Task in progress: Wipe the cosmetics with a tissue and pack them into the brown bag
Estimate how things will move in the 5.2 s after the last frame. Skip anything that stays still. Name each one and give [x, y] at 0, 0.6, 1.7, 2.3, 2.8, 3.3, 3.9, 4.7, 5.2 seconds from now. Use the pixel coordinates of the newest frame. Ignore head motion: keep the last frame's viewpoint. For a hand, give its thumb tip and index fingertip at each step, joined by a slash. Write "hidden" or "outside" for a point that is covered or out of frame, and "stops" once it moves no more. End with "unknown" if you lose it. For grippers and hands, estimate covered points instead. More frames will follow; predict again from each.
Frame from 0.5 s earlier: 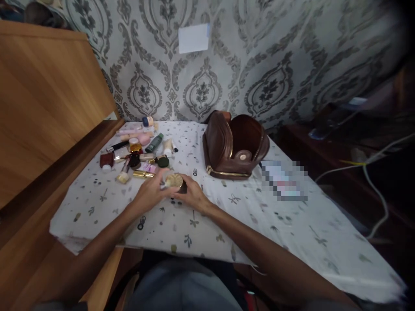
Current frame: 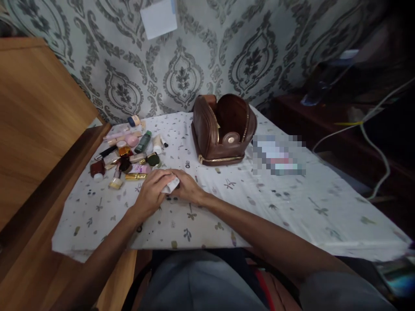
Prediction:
frosted cream jar with gold lid: [175, 184] [167, 180] hidden [167, 181] [171, 180] [173, 176] [171, 177] stops
white tissue: [172, 184] [156, 171] [177, 184] [153, 176] [155, 183] [162, 176] [157, 189] [155, 189] [158, 193]
left hand: [167, 184]/[177, 179] [158, 171]/[159, 174] [173, 181]/[177, 181] [156, 173]/[155, 181] [157, 181]/[159, 179] [157, 179]/[168, 170] [149, 195]/[165, 185] [149, 193]/[162, 182] [145, 200]/[166, 190]
right hand: [166, 192]/[162, 174] [165, 192]/[164, 173] [168, 192]/[170, 158] [164, 195]/[164, 162] [164, 190]/[164, 173] [168, 189]/[165, 168] [169, 192]/[165, 168] [169, 182]/[162, 166] [172, 177]/[161, 168]

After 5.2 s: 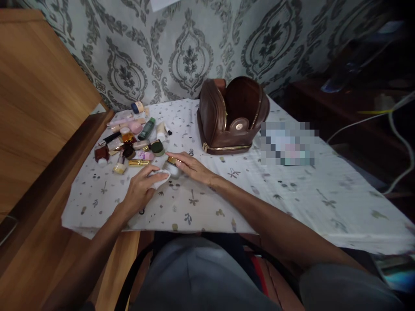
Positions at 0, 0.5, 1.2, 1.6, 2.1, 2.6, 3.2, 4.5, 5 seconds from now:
white tissue: [161, 178] [156, 174] [156, 170] [159, 178] [159, 172] [162, 174] [160, 172] [160, 171] [157, 177]
left hand: [147, 185]/[168, 175] [146, 181]/[164, 171] [147, 177]/[164, 166] [147, 186]/[166, 173] [151, 179]/[168, 167] [153, 180]/[170, 169] [151, 178]/[168, 166] [151, 179]/[169, 167] [145, 185]/[166, 174]
right hand: [175, 163]/[164, 154] [161, 163]/[152, 159] [161, 155]/[152, 156] [161, 153]/[163, 162] [163, 157]/[159, 162] [164, 152]/[169, 166] [164, 157]/[158, 159] [163, 158]/[158, 160] [162, 160]/[160, 161]

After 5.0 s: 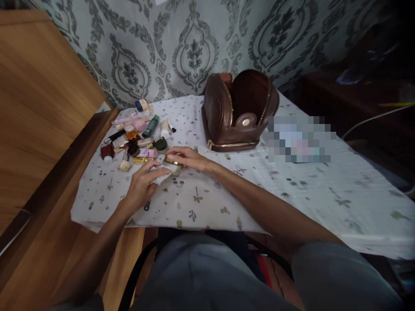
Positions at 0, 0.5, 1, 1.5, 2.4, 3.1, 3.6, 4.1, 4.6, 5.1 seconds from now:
right hand: [166, 157]/[164, 158] [167, 154]/[173, 159] [169, 151]/[169, 159] [166, 157]/[167, 159] [167, 155]/[167, 158] [167, 158]/[161, 157] [167, 158]/[163, 158] [165, 157]/[168, 164] [166, 161]/[162, 161] [166, 162]/[162, 161]

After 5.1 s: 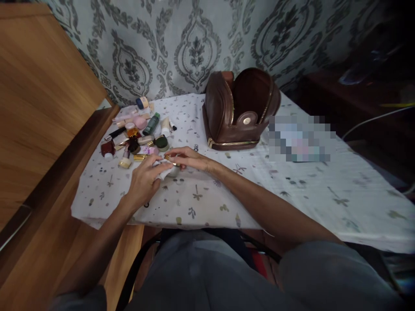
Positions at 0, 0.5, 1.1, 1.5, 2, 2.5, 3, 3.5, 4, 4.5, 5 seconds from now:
frosted cream jar with gold lid: [174, 167] [169, 166] [172, 166] [171, 166] [175, 168] [174, 169] [168, 166] [166, 164] [170, 165] [169, 160] [174, 160]
white tissue: [165, 170] [159, 174] [159, 175] [159, 177] [165, 171] [163, 172] [162, 176] [161, 176] [163, 179] [165, 174] [164, 162]
left hand: [152, 176]/[171, 166] [148, 182]/[168, 171] [148, 182]/[169, 172] [147, 183]/[168, 175] [154, 178]/[174, 167] [151, 180]/[171, 169] [149, 182]/[169, 172] [149, 182]/[167, 174] [153, 180]/[170, 175] [167, 178]/[175, 178] [162, 166]/[171, 150]
right hand: [166, 160]/[163, 158] [165, 161]/[161, 156] [166, 158]/[159, 156] [164, 157]/[162, 158] [165, 154]/[165, 159] [164, 160]/[161, 159] [164, 161]/[157, 154] [163, 160]/[159, 154] [164, 156]/[165, 159] [167, 146]/[170, 156] [168, 147]/[171, 157]

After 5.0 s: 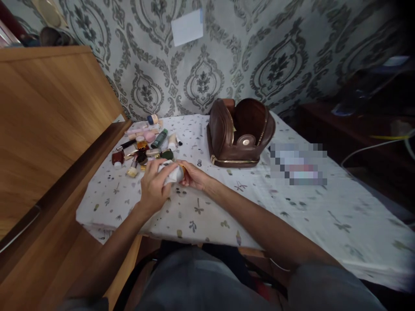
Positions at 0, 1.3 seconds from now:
white tissue: [171, 173] [161, 166]
left hand: [168, 177]/[177, 163] [160, 164]/[161, 165]
right hand: [174, 160]/[176, 170] [176, 157]/[172, 161]

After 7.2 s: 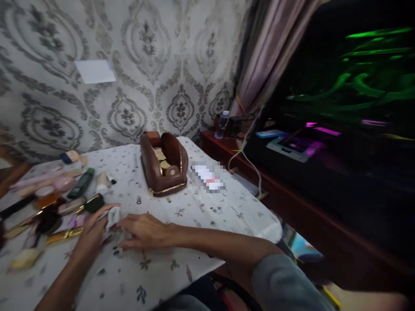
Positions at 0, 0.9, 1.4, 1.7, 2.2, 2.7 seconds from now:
white tissue: hidden [100, 221] [87, 222] [56, 223] outside hidden
right hand: [119, 247]/[116, 230] [106, 224]/[108, 227] [100, 233]/[106, 237] [100, 237]/[108, 242] [100, 239]/[107, 244] [98, 240]/[108, 245]

